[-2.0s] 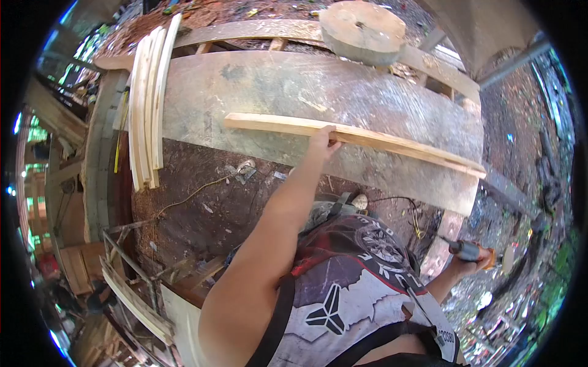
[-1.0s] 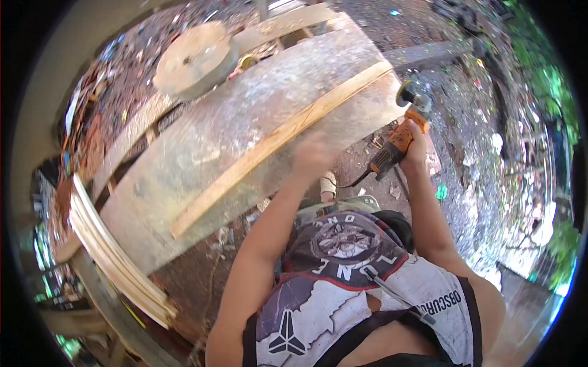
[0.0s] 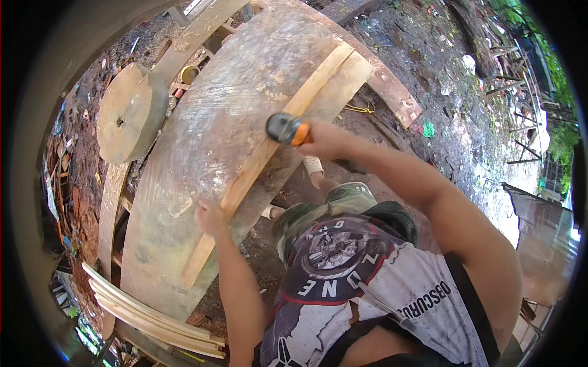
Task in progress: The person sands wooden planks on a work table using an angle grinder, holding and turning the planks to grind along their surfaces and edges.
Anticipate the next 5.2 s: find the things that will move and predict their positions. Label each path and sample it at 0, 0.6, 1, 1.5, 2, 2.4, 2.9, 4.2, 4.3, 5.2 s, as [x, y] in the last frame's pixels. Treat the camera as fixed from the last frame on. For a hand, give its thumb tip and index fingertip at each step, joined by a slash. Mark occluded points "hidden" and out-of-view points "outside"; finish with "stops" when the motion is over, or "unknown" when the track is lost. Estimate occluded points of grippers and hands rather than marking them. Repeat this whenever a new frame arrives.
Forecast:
orange and black angle grinder: [301, 135] [369, 64] [296, 136] [245, 205] [346, 80] [374, 57] [308, 135] [370, 66] [376, 63] [296, 151]
long wooden plank: [260, 158] [271, 148] [253, 169] [256, 163] [267, 146] [270, 144] [261, 155] [267, 145] [270, 142] [256, 165]
left hand: [202, 200]/[206, 205] [202, 202]/[208, 208] [203, 201]/[212, 208] [210, 244]/[206, 239] [217, 229]/[212, 229] [221, 230]/[215, 232] [220, 235]/[215, 230] [225, 236]/[217, 235] [224, 232]/[215, 234] [224, 231]/[214, 225]
right hand: [301, 149]/[303, 136] [357, 64]/[361, 65] [292, 151]/[293, 137] [252, 223]/[256, 202] [339, 91]/[338, 85] [366, 64]/[367, 64] [309, 148]/[319, 131] [364, 74]/[364, 70] [368, 66]/[370, 63] [294, 167]/[298, 150]

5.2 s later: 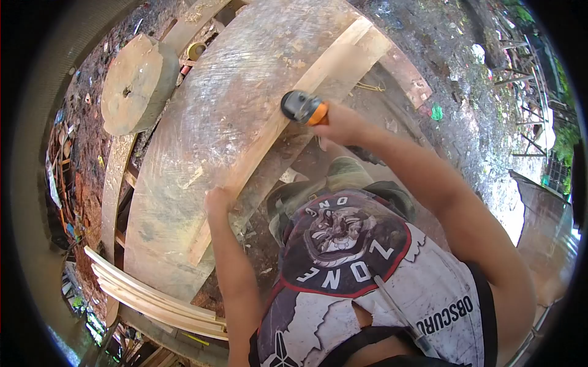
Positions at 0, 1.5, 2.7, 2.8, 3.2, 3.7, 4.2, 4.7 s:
orange and black angle grinder: [318, 114] [370, 52] [250, 197] [265, 182] [265, 178] [257, 174] [302, 119] [340, 77]
left hand: [236, 202]/[224, 196] [230, 200]/[225, 201] [240, 206]/[260, 197] [258, 187]/[277, 180] [260, 185]/[275, 182] [249, 182]/[270, 179] [291, 118]/[310, 124] [334, 69]/[346, 82]
right hand: [315, 130]/[319, 113] [362, 62]/[366, 61] [254, 207]/[253, 184] [266, 195]/[270, 171] [266, 191]/[272, 173] [258, 188]/[266, 168] [295, 129]/[304, 116] [334, 83]/[338, 76]

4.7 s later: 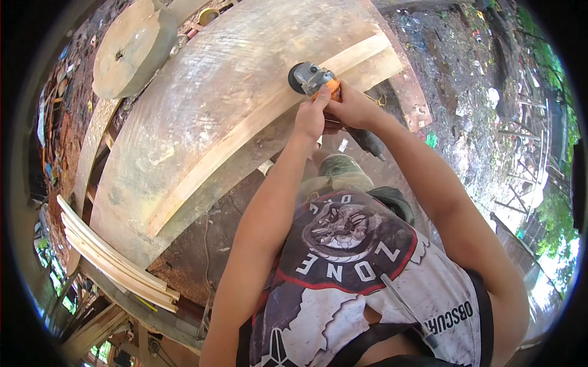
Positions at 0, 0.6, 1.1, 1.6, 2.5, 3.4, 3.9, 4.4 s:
orange and black angle grinder: [331, 94] [394, 64] [402, 68] [305, 127] [354, 94] [385, 79] [262, 145] [208, 213]
left hand: [325, 86]/[336, 100] [395, 53]/[398, 69] [407, 62]/[400, 77] [301, 128]/[315, 138] [347, 91]/[348, 107] [220, 165]/[215, 161] [244, 162]/[260, 163] [187, 219]/[209, 202]
right hand: [321, 100]/[331, 90] [386, 65]/[384, 68] [397, 70]/[396, 73] [297, 139]/[310, 123] [339, 103]/[342, 96] [380, 73]/[376, 67] [254, 154]/[257, 137] [202, 218]/[201, 199]

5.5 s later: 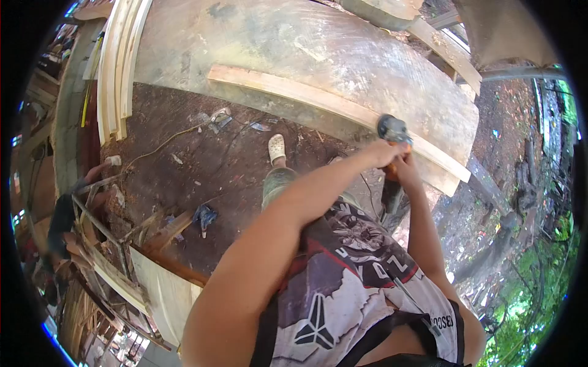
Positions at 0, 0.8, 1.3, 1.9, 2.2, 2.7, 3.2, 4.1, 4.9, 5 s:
orange and black angle grinder: [395, 161] [263, 103] [210, 87] [208, 82] [228, 81] [292, 110] [211, 89] [234, 99] [269, 109] [281, 113]
left hand: [406, 145]/[390, 156] [265, 85]/[282, 98] [208, 71]/[228, 85] [210, 73]/[230, 84] [227, 73]/[245, 85] [306, 100]/[312, 115] [212, 75]/[229, 89] [237, 77]/[252, 91] [270, 77]/[281, 92] [283, 81]/[295, 95]
right hand: [392, 152]/[389, 147] [262, 104]/[265, 104] [213, 88]/[219, 85] [207, 87]/[215, 87] [223, 86]/[232, 87] [294, 112]/[298, 112] [206, 88]/[215, 86] [248, 92]/[247, 97] [267, 92]/[268, 95] [279, 96]/[279, 97]

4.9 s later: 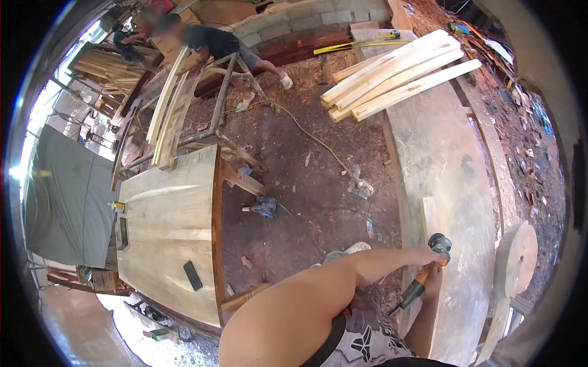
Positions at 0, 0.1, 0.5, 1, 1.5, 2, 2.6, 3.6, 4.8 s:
orange and black angle grinder: [425, 271] [427, 281] [420, 325] [426, 350] [447, 332] [454, 304] [458, 315] [456, 319] [456, 319]
left hand: [444, 256]/[431, 262] [444, 267]/[434, 274] [437, 321]/[425, 319] [402, 358]/[396, 348] [414, 341]/[413, 333] [415, 311]/[423, 303] [313, 261]/[309, 258] [307, 278]/[302, 274] [337, 239]/[331, 240]
right hand: [434, 262]/[431, 260] [435, 271]/[432, 269] [426, 321]/[426, 318] [429, 347]/[431, 343] [460, 331]/[460, 321] [450, 285]/[448, 287] [455, 312]/[455, 312] [431, 321]/[446, 318] [422, 317]/[439, 324]

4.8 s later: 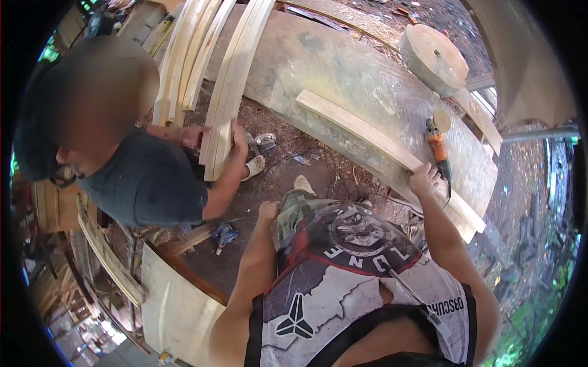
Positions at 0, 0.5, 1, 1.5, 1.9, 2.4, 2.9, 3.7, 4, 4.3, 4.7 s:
orange and black angle grinder: [438, 149] [438, 149] [438, 149] [438, 149] [438, 149] [438, 149] [438, 149] [433, 141] [457, 146] [486, 173] [490, 200]
long wooden plank: [397, 153] [397, 153] [397, 153] [397, 153] [397, 153] [397, 153] [401, 157] [397, 151] [400, 151] [409, 150] [437, 156]
bundle of pale wooden planks: [231, 78] [237, 70] [235, 72] [237, 61] [238, 50] [241, 65] [244, 77] stops
left hand: [279, 200]/[278, 205] [215, 181]/[225, 171] [189, 169]/[205, 161] [189, 154]/[196, 153] [226, 145]/[212, 142] [244, 131]/[226, 130] [360, 154]/[350, 145] [391, 169]/[387, 159] [391, 154]/[394, 147] [399, 146]/[396, 139] [468, 218]/[465, 199]
right hand: [409, 175]/[429, 164] [393, 182]/[423, 164] [388, 179]/[423, 164] [388, 180]/[424, 165] unknown

